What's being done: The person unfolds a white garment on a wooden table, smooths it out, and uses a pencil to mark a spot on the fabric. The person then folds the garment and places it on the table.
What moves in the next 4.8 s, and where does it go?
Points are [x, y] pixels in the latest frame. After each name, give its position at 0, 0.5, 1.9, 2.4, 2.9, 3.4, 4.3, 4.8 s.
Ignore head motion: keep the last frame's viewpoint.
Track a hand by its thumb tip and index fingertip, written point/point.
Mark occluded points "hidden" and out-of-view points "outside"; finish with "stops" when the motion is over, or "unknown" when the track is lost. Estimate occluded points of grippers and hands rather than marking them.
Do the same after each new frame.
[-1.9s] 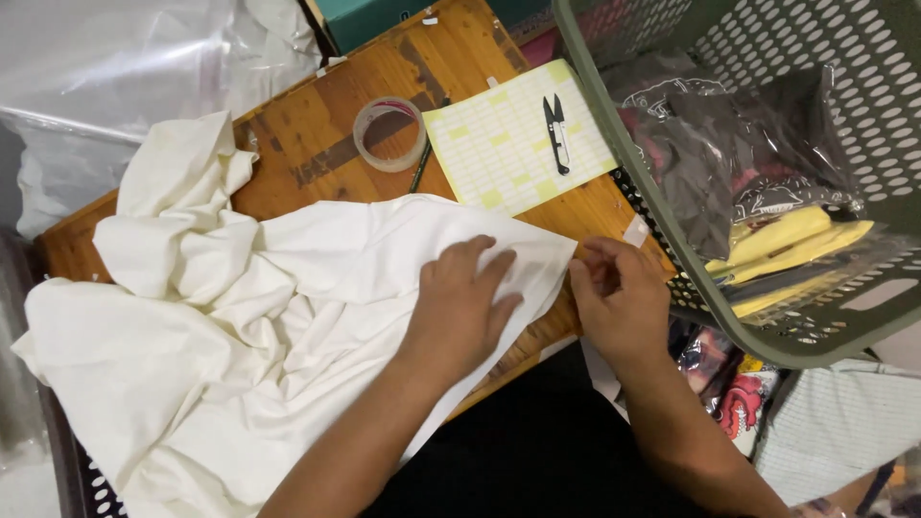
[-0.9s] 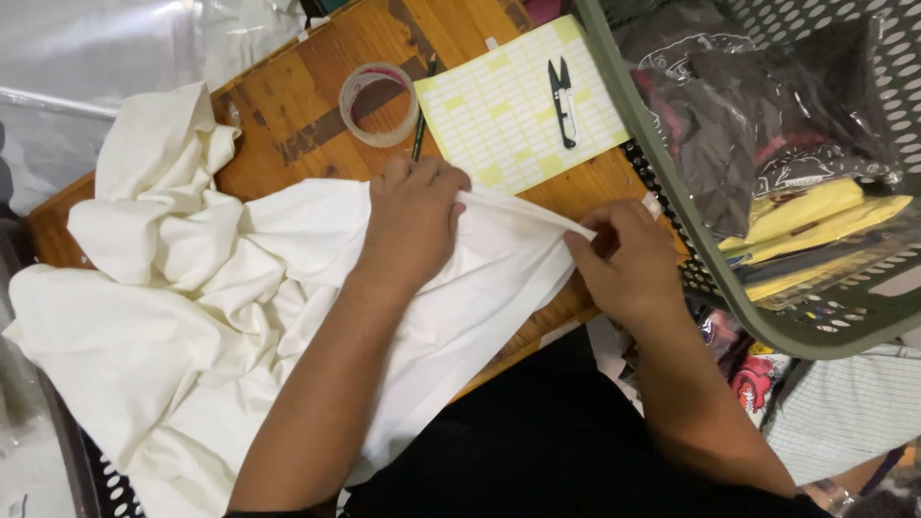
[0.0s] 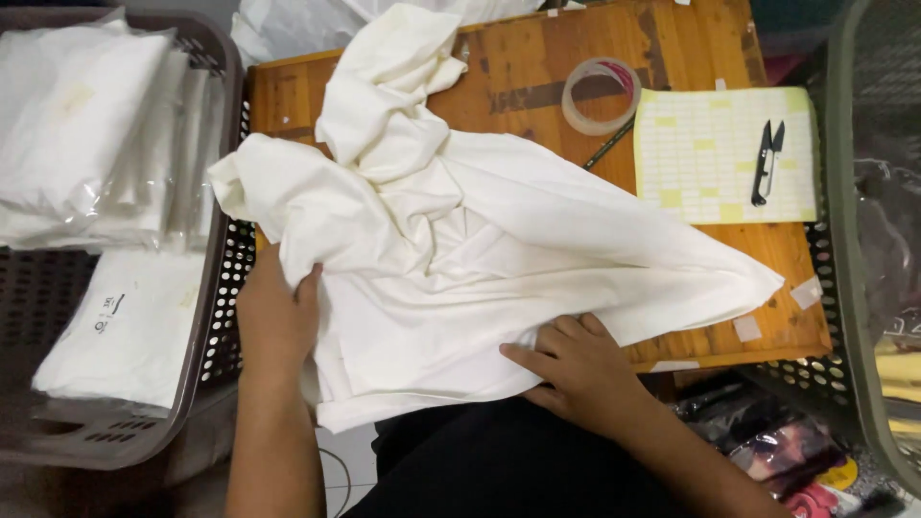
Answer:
white T-shirt: [453, 259] [445, 249] [494, 276] [506, 288] [503, 300] [491, 310] [465, 302] [463, 300]
left hand: [313, 267]/[297, 247] [337, 321]/[326, 303] [431, 387]/[423, 358] [404, 433]/[375, 434] [361, 269]/[358, 238] [277, 397]/[247, 390] [225, 370]/[188, 357] [283, 312]/[270, 280]
right hand: [526, 386]/[506, 345] [515, 379]/[502, 360] [595, 398]/[639, 427] [690, 411]/[709, 401] [673, 303]/[692, 302] [795, 334]/[832, 332] [628, 282]/[659, 249] [559, 342]/[562, 290]

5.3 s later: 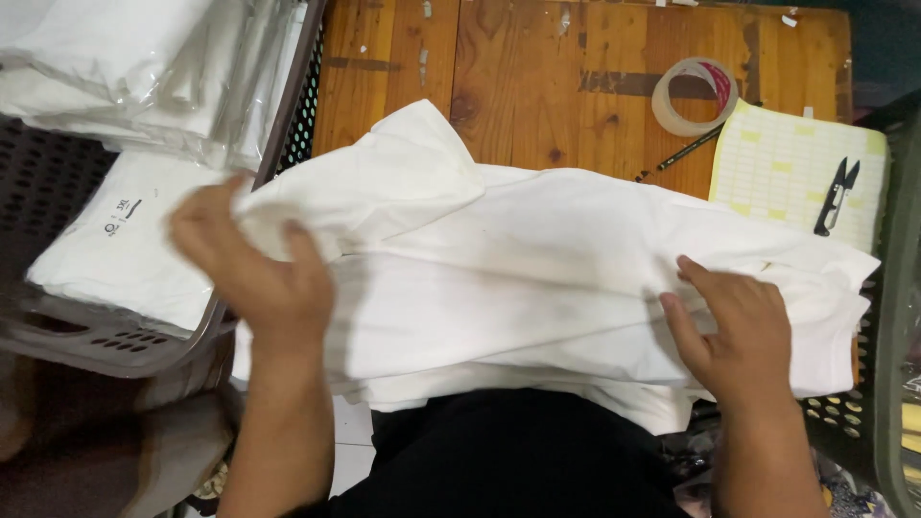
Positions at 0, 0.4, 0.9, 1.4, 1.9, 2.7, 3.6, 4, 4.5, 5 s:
white T-shirt: [532, 281] [537, 272] [543, 266] [539, 271] [546, 272] [495, 270] stops
dark green pencil: [686, 150] [686, 150] [686, 150] [686, 150] [686, 150] [686, 150] [709, 166] [764, 190] [756, 188] [688, 267]
yellow label sheet: [799, 173] [799, 173] [799, 173] [799, 173] [799, 173] [799, 173] [799, 173] [799, 173] [809, 150] [725, 131]
black and silver thread snips: [836, 197] [836, 197] [836, 197] [836, 197] [836, 197] [836, 197] [836, 197] [836, 197] [783, 161] [795, 151]
left hand: [299, 236]/[273, 192] [382, 195]/[345, 128] [465, 285]/[399, 218] [475, 362]/[409, 242] [502, 298]/[473, 182] [562, 343]/[560, 256] [556, 350]/[572, 258] [551, 303]/[561, 249] [574, 349]/[573, 251] [554, 297]/[539, 223]
right hand: [663, 298]/[679, 262] [618, 315]/[628, 258] [681, 269]/[694, 241] [636, 264]/[677, 209] [629, 331]/[668, 256] [810, 186]/[848, 161] [698, 164]/[683, 165] [714, 151]/[748, 157] [725, 159]/[734, 161] [651, 228]/[652, 221]

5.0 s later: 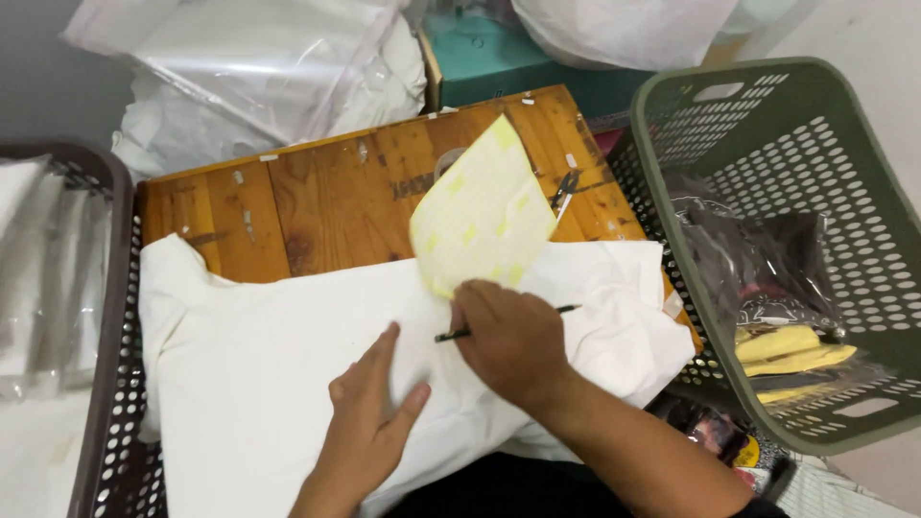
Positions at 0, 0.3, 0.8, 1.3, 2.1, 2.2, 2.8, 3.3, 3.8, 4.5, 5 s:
dark green pencil: [507, 322] [519, 318] [537, 313] [553, 317] [522, 288] [522, 290] [516, 294] [512, 296] [513, 296] stops
yellow label sheet: [482, 213] [460, 320] [456, 318] [430, 290] [419, 270] stops
left hand: [423, 389]/[389, 327] [399, 364]/[356, 311] [407, 373]/[400, 324] [442, 359]/[452, 315] [442, 345]/[455, 307] stops
right hand: [462, 304]/[462, 298] [497, 373]/[495, 369] [500, 310]/[496, 298] [488, 330]/[484, 320] [464, 320]/[464, 311] stops

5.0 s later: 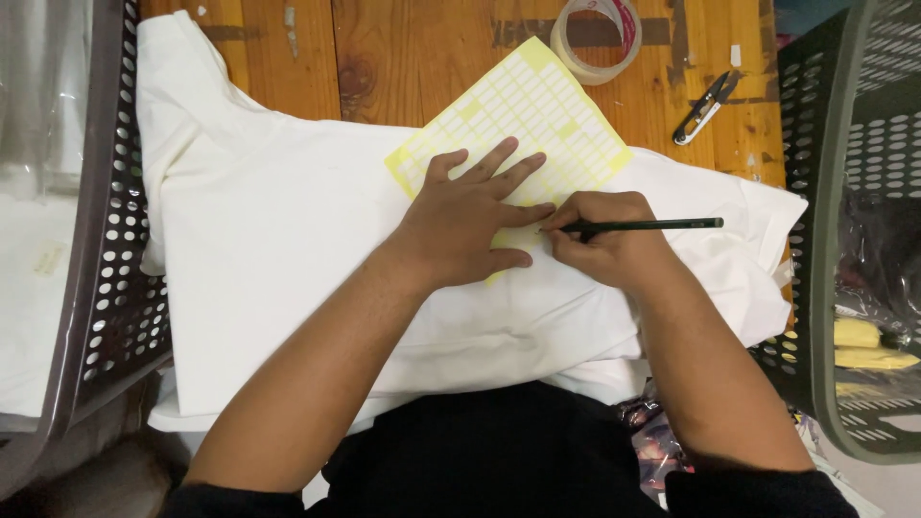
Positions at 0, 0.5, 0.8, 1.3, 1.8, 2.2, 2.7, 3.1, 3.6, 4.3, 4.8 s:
dark green pencil: [632, 226] [635, 226] [634, 225] [645, 225] [636, 223] [633, 221] [666, 248] [634, 262] [666, 252] [500, 289] [420, 227]
yellow label sheet: [508, 154] [508, 154] [508, 154] [508, 154] [508, 154] [508, 154] [508, 154] [508, 154] [516, 141] [528, 126] [528, 126]
small white sticker label: hidden hidden hidden hidden hidden hidden hidden hidden [563, 209] [420, 208] [302, 148]
right hand: [548, 232]/[550, 225] [550, 231]/[552, 225] [551, 233]/[554, 228] [557, 229]/[560, 224] [553, 227]/[555, 225] [553, 231]/[557, 228] [583, 203]/[581, 184] [541, 241]/[554, 211] [567, 202]/[578, 188] [431, 221]/[424, 210] [312, 178]/[331, 178]

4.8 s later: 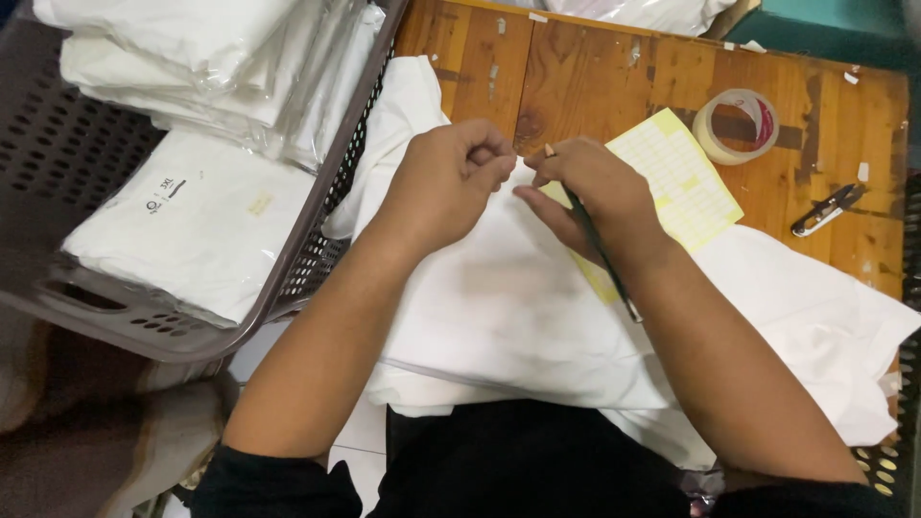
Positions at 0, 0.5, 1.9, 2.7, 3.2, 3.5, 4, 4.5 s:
dark green pencil: [593, 235] [620, 227] [595, 227] [595, 230] [594, 229] [593, 230] [637, 213] [598, 213]
small white sticker label: [520, 161] [526, 179] [500, 213] [516, 217] [559, 243] stops
left hand: [503, 168]/[512, 160] [520, 181]/[528, 154] [488, 206]/[493, 205] [515, 215]/[512, 219] [560, 250]/[551, 253] [557, 248]/[545, 251] [563, 233]/[563, 221] [782, 363]/[754, 305]
right hand: [523, 182]/[539, 185] [531, 174]/[548, 173] [541, 187]/[551, 181] [561, 203]/[559, 182] [562, 202]/[560, 179] [559, 203]/[558, 179] [608, 163]/[605, 153] [590, 167]/[597, 151]

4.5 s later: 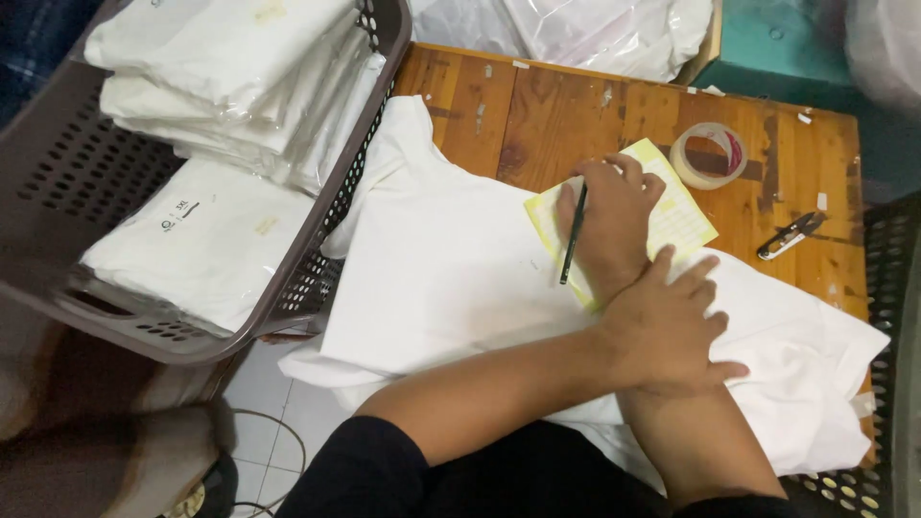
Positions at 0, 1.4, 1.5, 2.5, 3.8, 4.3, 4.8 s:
dark green pencil: [574, 230] [595, 221] [598, 220] [593, 229] [588, 215] [592, 216] [608, 200]
yellow label sheet: [622, 222] [621, 204] [620, 205] [595, 170] [599, 120] stops
left hand: [742, 367]/[720, 315] [538, 184]/[534, 165] [538, 185]/[537, 167] [503, 187]/[515, 180] unknown
right hand: [565, 187]/[571, 173] [560, 200]/[567, 181] [560, 202]/[566, 181] [564, 212]/[564, 175] [556, 188]/[565, 162] [561, 183]/[568, 158] [590, 172]/[588, 150]

